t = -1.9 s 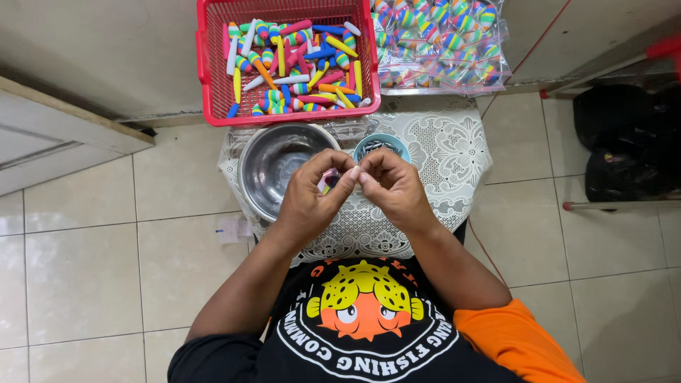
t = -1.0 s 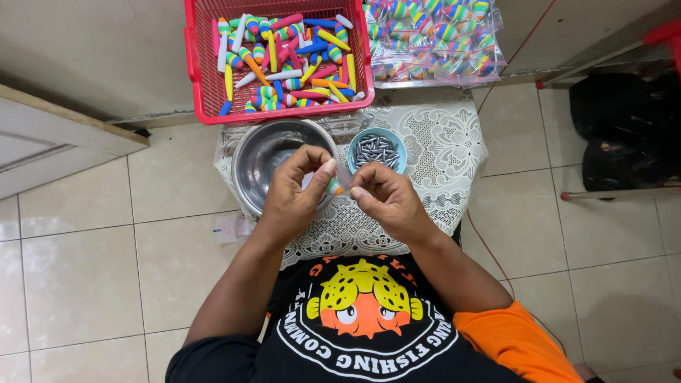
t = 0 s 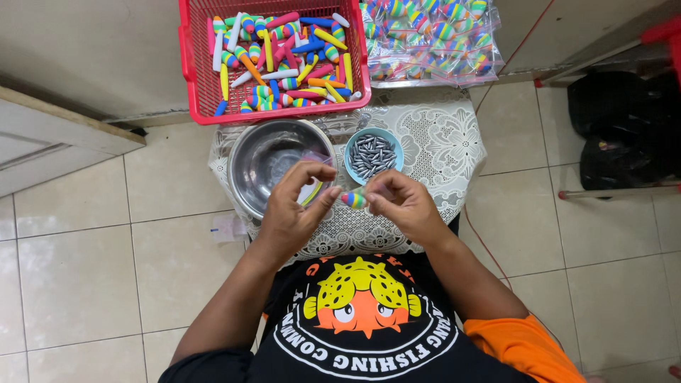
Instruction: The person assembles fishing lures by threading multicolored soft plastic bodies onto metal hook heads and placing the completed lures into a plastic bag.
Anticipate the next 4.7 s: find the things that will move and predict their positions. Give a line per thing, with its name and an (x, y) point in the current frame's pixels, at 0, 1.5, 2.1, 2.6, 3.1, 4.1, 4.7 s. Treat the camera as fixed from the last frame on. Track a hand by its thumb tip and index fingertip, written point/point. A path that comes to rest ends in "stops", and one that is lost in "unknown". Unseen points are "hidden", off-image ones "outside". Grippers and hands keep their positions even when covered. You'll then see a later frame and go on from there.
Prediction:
small zip bag containing a rainbow-striped float: (355, 199) (440, 26) hidden hidden hidden hidden hidden
small clear zip bag: hidden hidden hidden hidden hidden (299, 172) (314, 170)
left hand: (338, 187)/(335, 174) (310, 178)/(307, 164) (247, 158)/(238, 144) (249, 155)/(240, 144) (295, 189)/(288, 187) (287, 178)/(284, 178) (316, 203)/(295, 171)
right hand: (367, 199)/(368, 197) (422, 33)/(432, 3) (448, 48)/(460, 21) (418, 143)/(415, 126) (346, 181)/(342, 173) (301, 170)/(306, 170) (336, 157)/(333, 154)

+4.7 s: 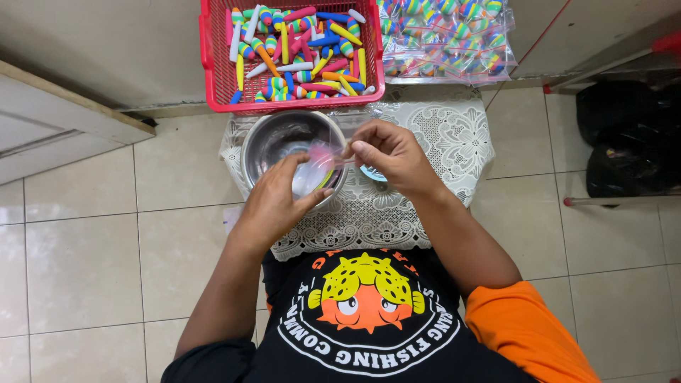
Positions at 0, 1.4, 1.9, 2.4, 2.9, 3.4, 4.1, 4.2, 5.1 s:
small clear zip bag: (330, 159) (354, 163) (365, 178) (366, 176) (371, 187) (377, 182) (375, 181) (373, 180) (370, 185)
left hand: (330, 191)/(310, 160) (318, 158)/(311, 145) (383, 200)/(382, 168) (382, 190)/(377, 154) (386, 207)/(387, 148) (364, 176)/(363, 174) (361, 179)/(359, 176) (360, 177)/(356, 175) (373, 198)/(380, 166)
right hand: (352, 146)/(349, 143) (383, 153)/(378, 163) (379, 159)/(384, 190) (420, 181)/(418, 158) (386, 183)/(386, 176) (392, 191)/(385, 183) (396, 194)/(386, 184) (394, 194)/(385, 181) (373, 202)/(365, 183)

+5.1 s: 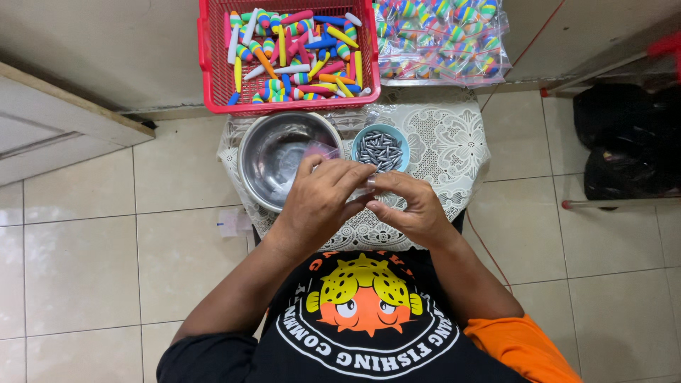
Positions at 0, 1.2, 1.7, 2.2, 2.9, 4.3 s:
small clear zip bag: (365, 186) (314, 172) (315, 172) (316, 171) (298, 155) (343, 155)
rainbow-striped oval float: (350, 32) (350, 32) hidden hidden (338, 60) (331, 159)
left hand: (368, 199)/(374, 167) (334, 181)/(324, 155) (335, 188)/(325, 162) (335, 188)/(324, 161) (319, 162)/(299, 136) (343, 165)/(337, 139)
right hand: (368, 203)/(360, 184) (388, 66)/(386, 55) (344, 40)/(347, 33) (345, 35)/(349, 32) (339, 70)/(346, 58) (365, 166)/(350, 166)

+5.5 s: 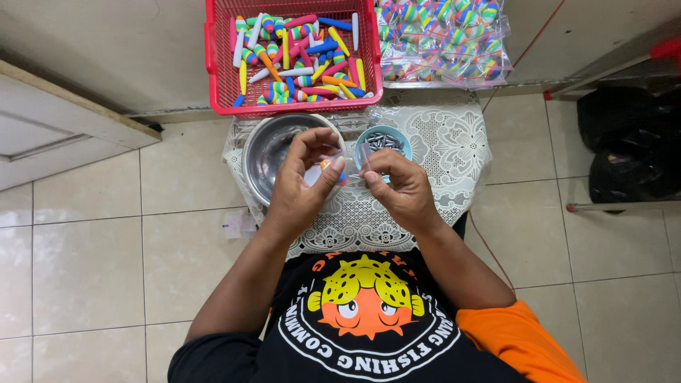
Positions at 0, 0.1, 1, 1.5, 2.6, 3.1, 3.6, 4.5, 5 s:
small clear zip bag: (347, 164) (345, 167) (358, 173) (356, 177) (361, 180) (353, 180) (348, 183) (360, 182) (416, 95)
rainbow-striped oval float: (334, 172) (332, 176) (356, 181) (350, 189) hidden (349, 185) (344, 187) (384, 128) (405, 96)
left hand: (344, 162)/(331, 132) (354, 166)/(346, 138) (358, 170)/(357, 157) (362, 164)/(363, 156) (367, 169)/(364, 171) (351, 166)/(349, 168) (343, 165)/(342, 168) (364, 175)/(362, 177) (333, 163)/(330, 151)
right hand: (367, 173)/(361, 176) (366, 174)/(361, 177) (368, 168)/(368, 164) (364, 176)/(366, 168) (366, 177)/(367, 176) (363, 181)/(365, 184) (361, 186)/(362, 187) (358, 187)/(356, 184) (422, 101)/(416, 98)

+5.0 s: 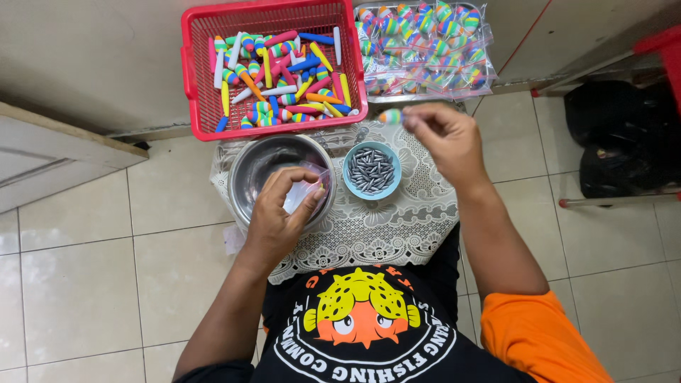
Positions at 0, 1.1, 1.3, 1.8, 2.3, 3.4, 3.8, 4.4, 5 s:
small clear zip bag: (402, 116) (401, 7) (401, 8) outside (419, 10) (387, 15) hidden hidden hidden
rainbow-striped oval float: (390, 117) (391, 6) (392, 6) outside (411, 14) (380, 13) hidden hidden hidden
left hand: (321, 191)/(317, 178) (308, 190)/(307, 179) (309, 190)/(306, 179) (305, 191)/(302, 180) (310, 191)/(309, 180) (297, 194)/(293, 184) (310, 210)/(293, 188) (291, 189)/(288, 188) (289, 190)/(287, 190)
right hand: (408, 121)/(402, 118) (408, 8)/outside (400, 26)/(398, 3) outside (432, 10)/(436, 12) (414, 28)/(394, 25) (393, 141)/(371, 141) (306, 188)/(305, 188) (307, 188)/(301, 183)

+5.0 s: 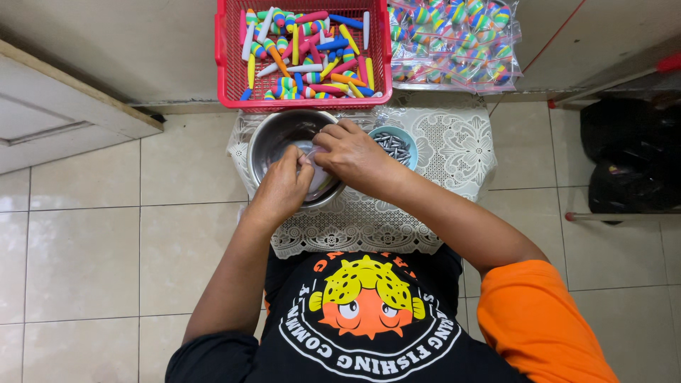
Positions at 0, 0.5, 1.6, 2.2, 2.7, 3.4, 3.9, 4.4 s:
small clear zip bag: (316, 159) (330, 147) (353, 162) (378, 160) (378, 181) (383, 188) (381, 185) (374, 185)
left hand: (306, 165)/(303, 165) (320, 180)/(311, 164) (353, 161)/(352, 161) (365, 170)/(338, 125) (400, 195)/(403, 152) (394, 198)/(395, 164) (392, 201)/(391, 158) (382, 202)/(385, 167)
right hand: (322, 166)/(318, 159) (339, 141)/(336, 141) (375, 151)/(375, 149) (393, 146)/(393, 174) (387, 164)/(398, 187) (388, 194)/(383, 175) (380, 202)/(381, 194) (377, 203)/(373, 197)

